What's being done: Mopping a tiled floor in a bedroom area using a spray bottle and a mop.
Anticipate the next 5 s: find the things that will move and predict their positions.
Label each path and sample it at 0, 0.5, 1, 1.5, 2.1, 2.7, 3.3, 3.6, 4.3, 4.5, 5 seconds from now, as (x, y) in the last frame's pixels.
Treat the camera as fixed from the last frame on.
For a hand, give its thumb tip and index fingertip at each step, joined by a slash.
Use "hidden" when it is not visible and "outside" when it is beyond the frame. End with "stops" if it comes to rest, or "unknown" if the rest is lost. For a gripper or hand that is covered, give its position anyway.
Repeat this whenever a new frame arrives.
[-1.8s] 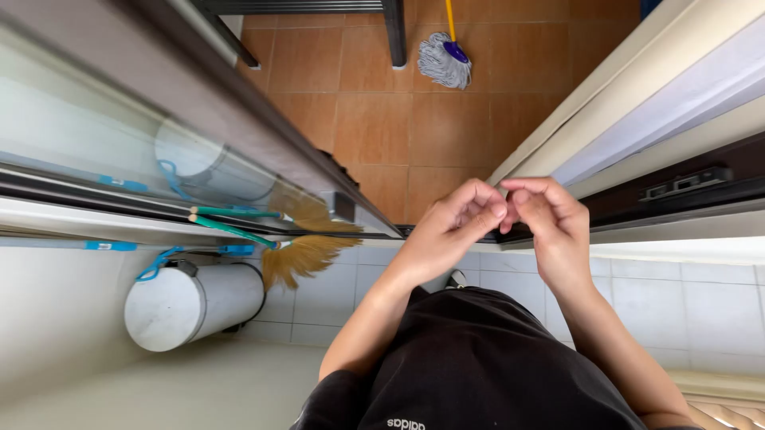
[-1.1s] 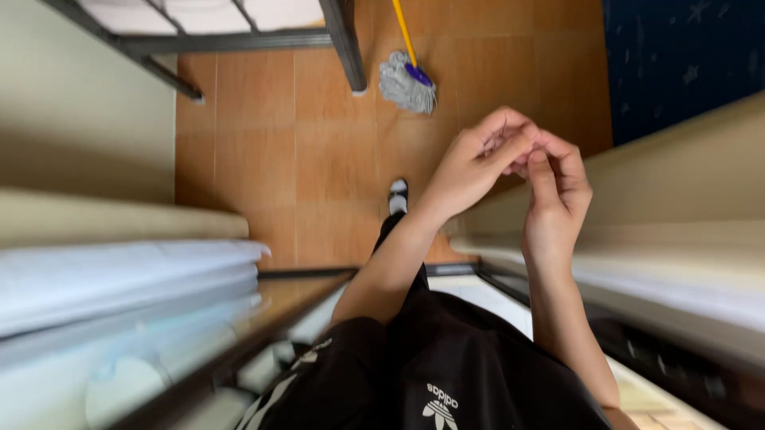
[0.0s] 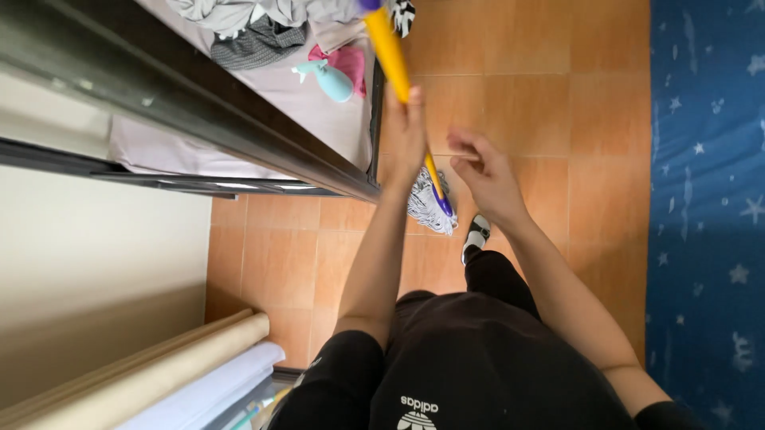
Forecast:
string mop with yellow and purple handle: (424, 153) (449, 16) outside (356, 24) (333, 45) outside outside outside outside outside outside
light blue spray bottle: (331, 81) (331, 81) (331, 81) (331, 81) (324, 87) outside outside outside outside outside outside
left hand: (414, 88)/(410, 83) outside outside/(398, 15) (335, 16)/(352, 47) (297, 51)/(317, 64) outside outside outside outside outside outside
right hand: (454, 159)/(452, 134) (443, 51)/(438, 36) (424, 17)/(416, 15) (372, 75)/(370, 77) (316, 91)/(313, 85) outside outside outside outside outside outside

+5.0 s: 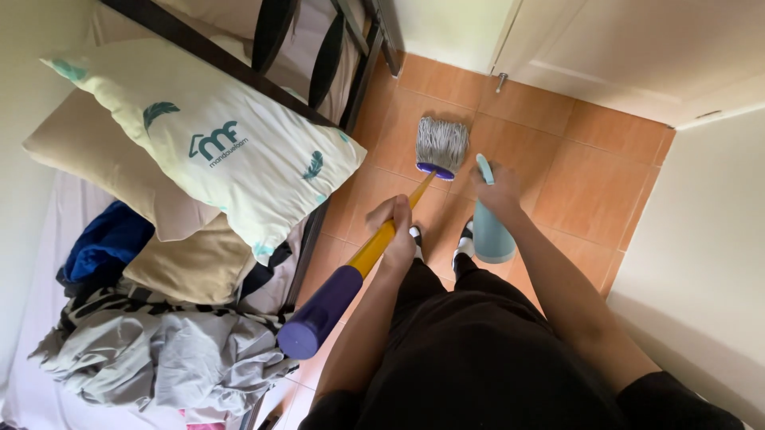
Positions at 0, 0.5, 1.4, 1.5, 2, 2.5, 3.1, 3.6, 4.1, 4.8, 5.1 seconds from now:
string mop with yellow and purple handle: (410, 205) (416, 206) (415, 208) (417, 208) (410, 209) (411, 211) (417, 211) (472, 252) (541, 306) (563, 315) (569, 313)
light blue spray bottle: (491, 221) (484, 219) (471, 218) (474, 218) (468, 217) (478, 219) (480, 232) (528, 272) (582, 293) (594, 293) (592, 291)
left hand: (403, 196)/(404, 223) (420, 200)/(414, 227) (432, 193)/(424, 212) (434, 191)/(422, 214) (428, 192)/(420, 215) (428, 195)/(419, 216) (438, 195)/(420, 218) (503, 242)/(476, 261) (569, 302)/(540, 319) (591, 318)/(563, 331) (599, 314)/(568, 326)
right hand: (472, 167)/(480, 170) (475, 169)/(482, 166) (469, 164)/(471, 169) (466, 165)/(471, 164) (465, 162)/(470, 165) (476, 167)/(480, 174) (492, 182)/(494, 186) (533, 216)/(538, 220) (584, 233)/(581, 247) (595, 235)/(597, 246) (602, 236)/(601, 248)

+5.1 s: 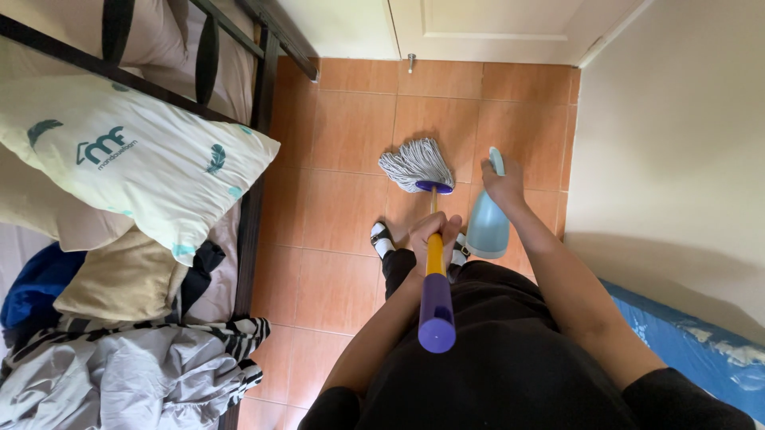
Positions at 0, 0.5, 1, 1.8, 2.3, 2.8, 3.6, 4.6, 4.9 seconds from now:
string mop with yellow and purple handle: (434, 222) (436, 220) (442, 221) (444, 220) (441, 218) (442, 220) (444, 218) (423, 222) (397, 263)
light blue spray bottle: (489, 215) (496, 216) (503, 216) (504, 219) (507, 217) (502, 216) (511, 217) (497, 233) (491, 254)
left hand: (458, 215)/(439, 236) (461, 210)/(441, 232) (468, 212)/(448, 232) (471, 210)/(450, 232) (468, 209)/(448, 230) (467, 210)/(448, 230) (471, 207)/(450, 227) (439, 209)/(429, 230) (410, 249)/(402, 270)
right hand: (483, 160)/(488, 173) (492, 155)/(494, 174) (498, 160)/(503, 168) (503, 162)/(505, 177) (496, 161)/(502, 169) (492, 161)/(498, 172) (510, 162)/(514, 172) (492, 178)/(497, 190) (480, 199)/(493, 205)

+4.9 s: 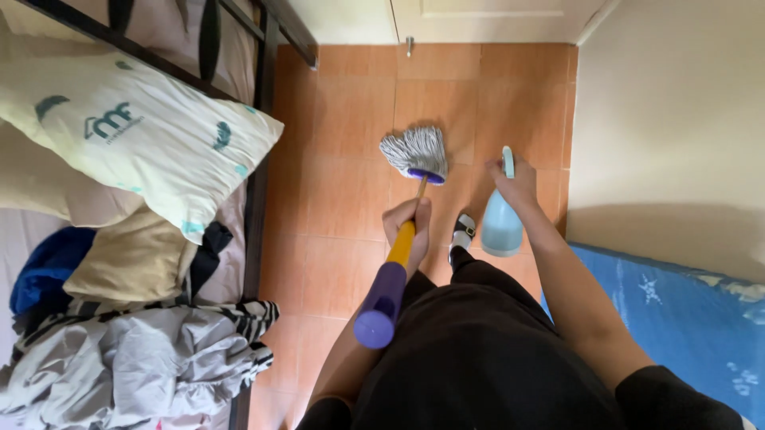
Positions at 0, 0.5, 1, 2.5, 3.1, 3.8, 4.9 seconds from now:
string mop with yellow and purple handle: (412, 213) (348, 326) (355, 364) outside outside outside outside
light blue spray bottle: (502, 215) (445, 301) (446, 354) outside outside outside outside
left hand: (426, 197)/(418, 220) (362, 317)/(352, 338) (371, 355)/(359, 370) outside outside outside outside
right hand: (489, 159)/(502, 166) (449, 235)/(458, 241) (454, 286)/(460, 286) outside outside outside outside

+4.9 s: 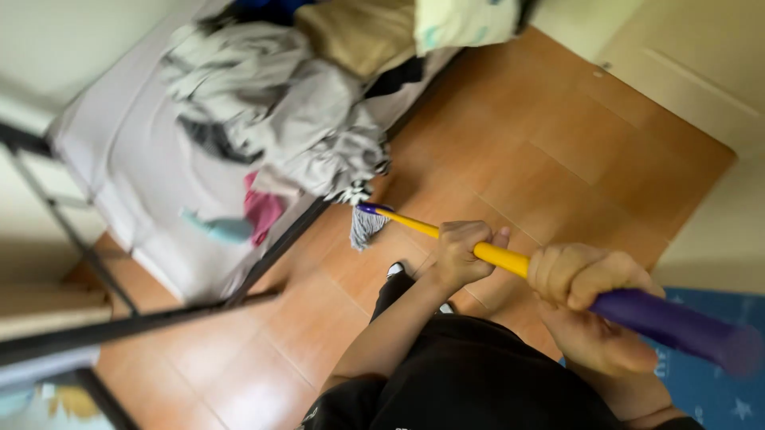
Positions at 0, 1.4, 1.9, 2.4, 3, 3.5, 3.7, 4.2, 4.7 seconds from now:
string mop with yellow and purple handle: (430, 231) outside outside outside outside (693, 5) outside (725, 10) (753, 20)
left hand: (506, 231)/(480, 251) (612, 37)/(598, 44) (656, 2)/(641, 8) (687, 15)/(673, 8) (632, 71)/(617, 60) (671, 97)/(647, 86) (694, 89)/(662, 76) (692, 100)/(677, 87) (735, 98)/(709, 92)
right hand: (674, 375)/(588, 307) outside/(622, 5) outside outside (624, 32)/(625, 40) (702, 19)/(698, 31) (739, 10)/(710, 36) (721, 45)/(718, 60) (753, 55)/(748, 69)

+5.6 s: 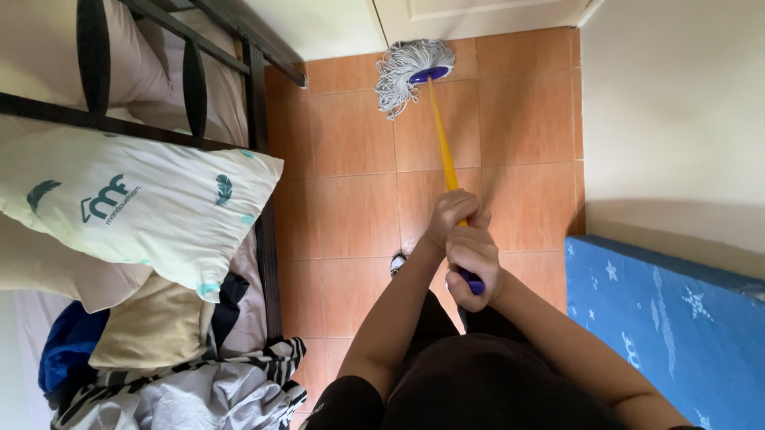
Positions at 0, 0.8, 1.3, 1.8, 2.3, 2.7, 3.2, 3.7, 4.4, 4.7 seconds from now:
string mop with yellow and purple handle: (443, 143) (371, 254) (382, 293) (443, 216) (539, 228) (562, 208) (567, 218) (585, 254) (606, 212) (618, 159)
left hand: (485, 210)/(466, 218) (424, 284)/(404, 292) (441, 347)/(415, 345) (471, 276)/(447, 277) (586, 306)/(541, 306) (579, 291)/(545, 288) (593, 298)/(555, 295) (586, 344)/(560, 330) (606, 294)/(580, 285) (605, 238)/(586, 234)
right hand: (448, 277)/(461, 270) (368, 365)/(374, 357) outside (416, 343)/(426, 335) (556, 393)/(562, 380) (570, 414)/(561, 356) (566, 374)/(570, 366) outside/(583, 412) (616, 368)/(589, 343) (578, 274)/(584, 276)

